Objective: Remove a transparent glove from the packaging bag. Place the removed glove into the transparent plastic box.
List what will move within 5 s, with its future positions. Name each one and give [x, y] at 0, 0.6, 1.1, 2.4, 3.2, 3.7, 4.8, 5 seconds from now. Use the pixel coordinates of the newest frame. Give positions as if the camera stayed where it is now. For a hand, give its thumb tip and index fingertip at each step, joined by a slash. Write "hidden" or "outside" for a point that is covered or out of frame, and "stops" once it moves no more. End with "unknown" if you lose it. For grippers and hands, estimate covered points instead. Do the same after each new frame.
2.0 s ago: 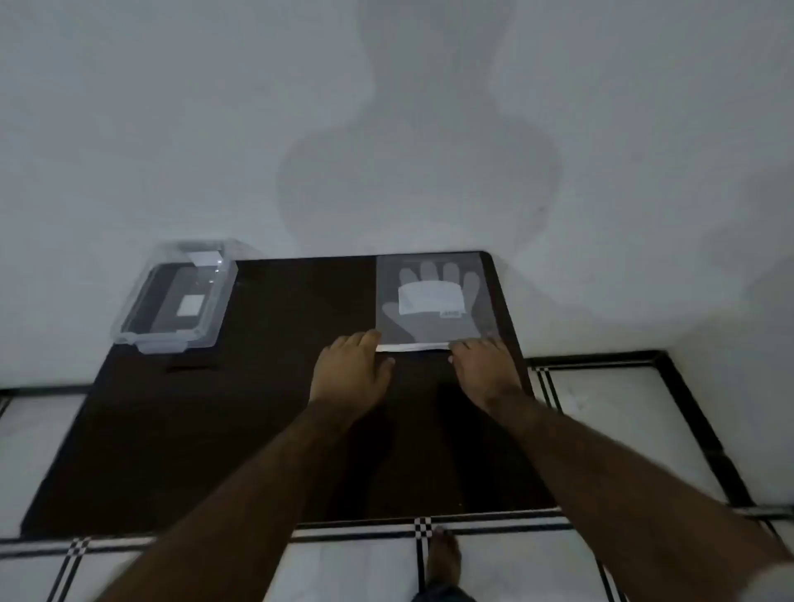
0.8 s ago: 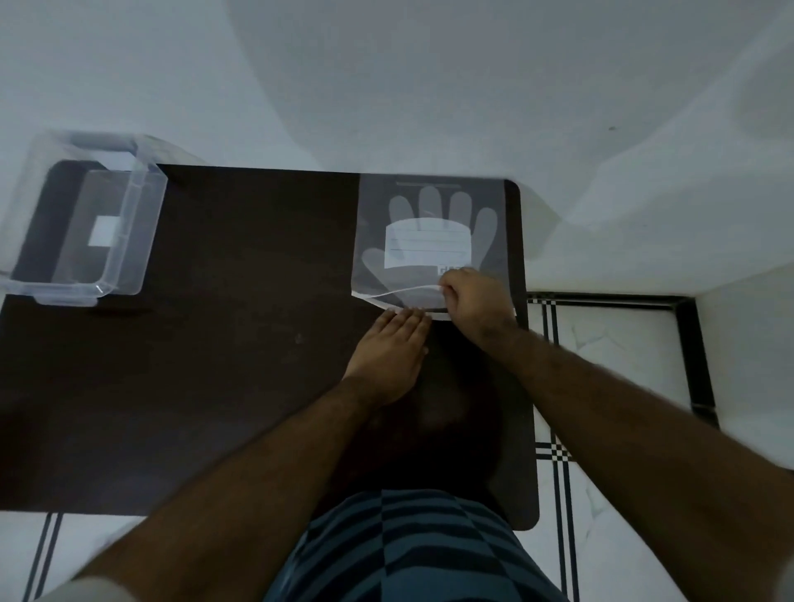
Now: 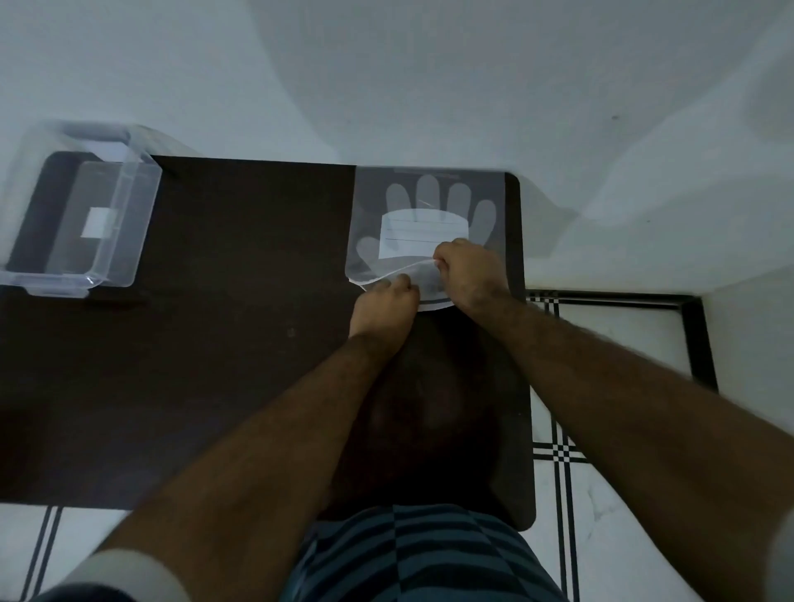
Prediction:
transparent plastic glove: [428, 240] [426, 240] [418, 249] [405, 384] [396, 400] [403, 398] stops
left hand: [408, 304]/[410, 292] [414, 301]/[415, 287] [410, 302]/[411, 293] [368, 460]/[366, 455] [326, 531]/[329, 510] [287, 540]/[294, 519] [349, 451]/[349, 456] [348, 443]/[343, 455]
right hand: [439, 259]/[440, 264] [438, 262]/[438, 270] [426, 260]/[434, 243] [415, 279]/[424, 248] [356, 496]/[362, 478] [344, 499]/[346, 489] [370, 479]/[368, 469] [372, 477]/[369, 466]

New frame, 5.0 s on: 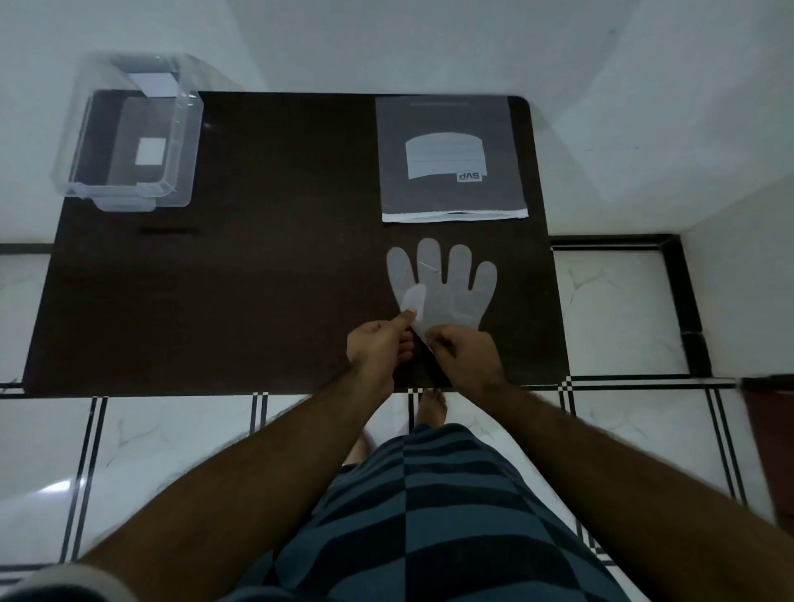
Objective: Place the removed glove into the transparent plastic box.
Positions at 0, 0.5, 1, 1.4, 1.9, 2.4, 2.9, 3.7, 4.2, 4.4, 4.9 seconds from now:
transparent plastic glove: [440, 299] [441, 300] [439, 303] [435, 305] [434, 305] [435, 306] [442, 290] [496, 212] [468, 130] [461, 110] [374, 73]
transparent plastic glove: hidden hidden hidden hidden [412, 330] [410, 330] [413, 333] [426, 304] stops
left hand: [411, 313]/[404, 329] [404, 334]/[404, 334] [392, 333]/[391, 336] [381, 339]/[380, 338] [422, 349]/[413, 361] [416, 358]/[432, 335] [415, 367]/[429, 342] [460, 191]/[442, 110] [455, 81]/[477, 43] [434, 25]/[446, 13] [312, 16]/outside
right hand: [433, 340]/[428, 335] [424, 343]/[423, 339] [429, 344]/[431, 341] [459, 318]/[459, 320] [451, 324]/[452, 324] [458, 320]/[459, 319] [492, 268]/[488, 270] [495, 168]/[490, 173] [486, 25]/[481, 40] outside/[479, 8] [397, 20]/outside

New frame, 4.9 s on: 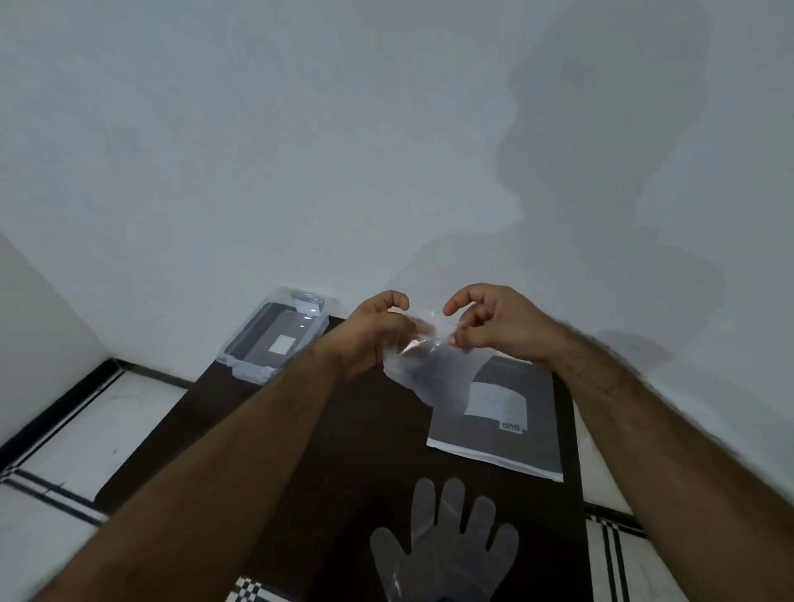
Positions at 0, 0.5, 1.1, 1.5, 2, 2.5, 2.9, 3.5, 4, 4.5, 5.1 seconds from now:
transparent plastic glove: [437, 364] [337, 316] [249, 191] [273, 242] [282, 309] [285, 332] [282, 334] [288, 340] [279, 336] stops
left hand: [410, 331]/[407, 310] [308, 278]/[311, 265] [225, 174]/[221, 152] [241, 269]/[245, 252] [252, 330]/[258, 326] [259, 343]/[270, 344] [253, 355]/[256, 358] [270, 363]/[271, 367] [263, 360]/[264, 376] [258, 360]/[267, 368] [264, 362]/[267, 364]
right hand: [455, 344]/[449, 318] [371, 291]/[370, 271] [273, 176]/[272, 159] [277, 275]/[274, 261] [283, 336]/[281, 338] [282, 362]/[283, 357] [282, 331]/[287, 334] [297, 328]/[304, 323] [291, 327]/[288, 320] [280, 326]/[277, 316] [290, 318]/[295, 309]

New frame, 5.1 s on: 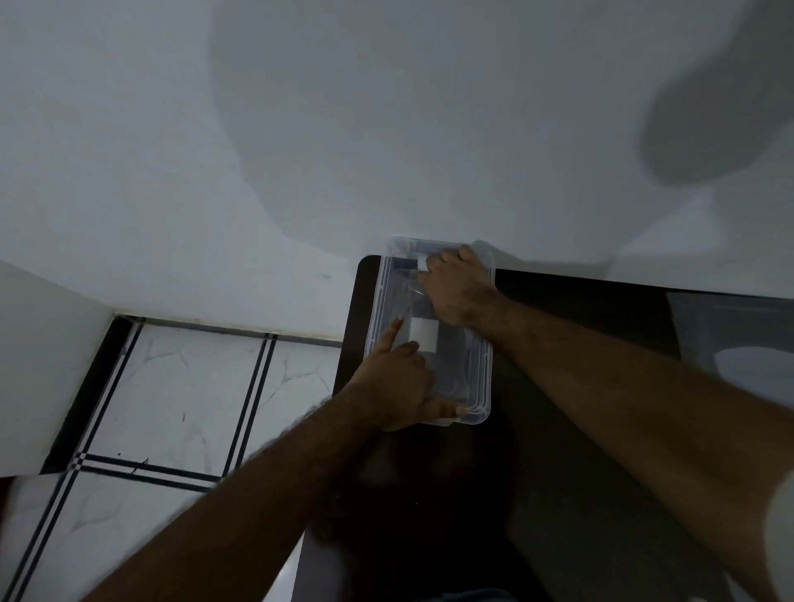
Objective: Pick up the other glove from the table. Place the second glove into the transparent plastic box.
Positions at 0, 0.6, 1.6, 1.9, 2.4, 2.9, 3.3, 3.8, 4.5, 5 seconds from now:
transparent plastic glove: outside outside outside outside outside [537, 472] [447, 275] [414, 295] [421, 321] [424, 333]
left hand: [458, 412]/[424, 382] [531, 531]/[524, 513] outside outside outside [436, 303]/[447, 301] [383, 136]/[390, 131] [368, 301]/[383, 292] [396, 365]/[397, 363] [400, 377]/[399, 371]
right hand: [432, 298]/[427, 276] [607, 514]/[589, 489] outside outside outside [549, 314]/[548, 298] [499, 175]/[509, 164] [478, 294]/[474, 289] [451, 368]/[445, 365] [448, 386]/[437, 367]

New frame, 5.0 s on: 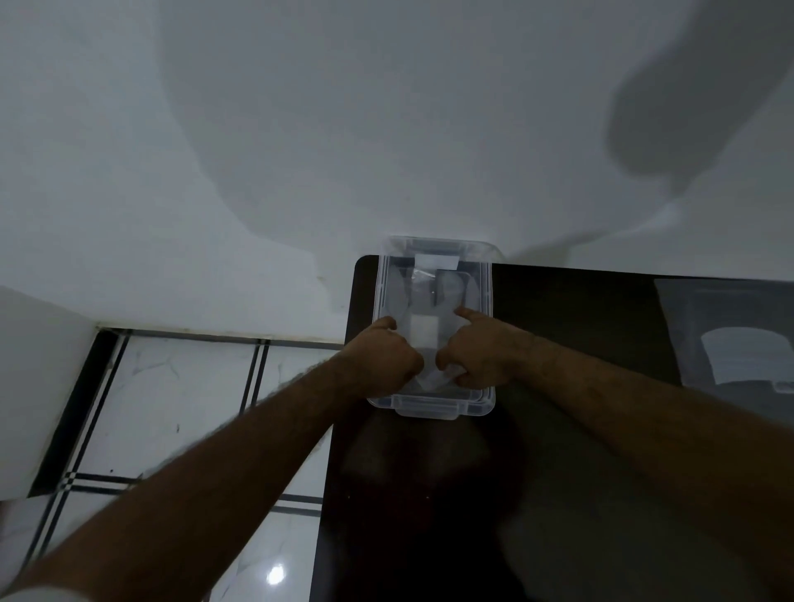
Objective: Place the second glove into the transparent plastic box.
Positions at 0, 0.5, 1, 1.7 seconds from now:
left hand: [406, 374]/[405, 368] [445, 400]/[397, 399] [453, 422]/[415, 394] [435, 362]/[386, 339]
right hand: [454, 381]/[441, 362] [444, 311]/[446, 302] [451, 364]/[443, 358] [473, 352]/[453, 344]

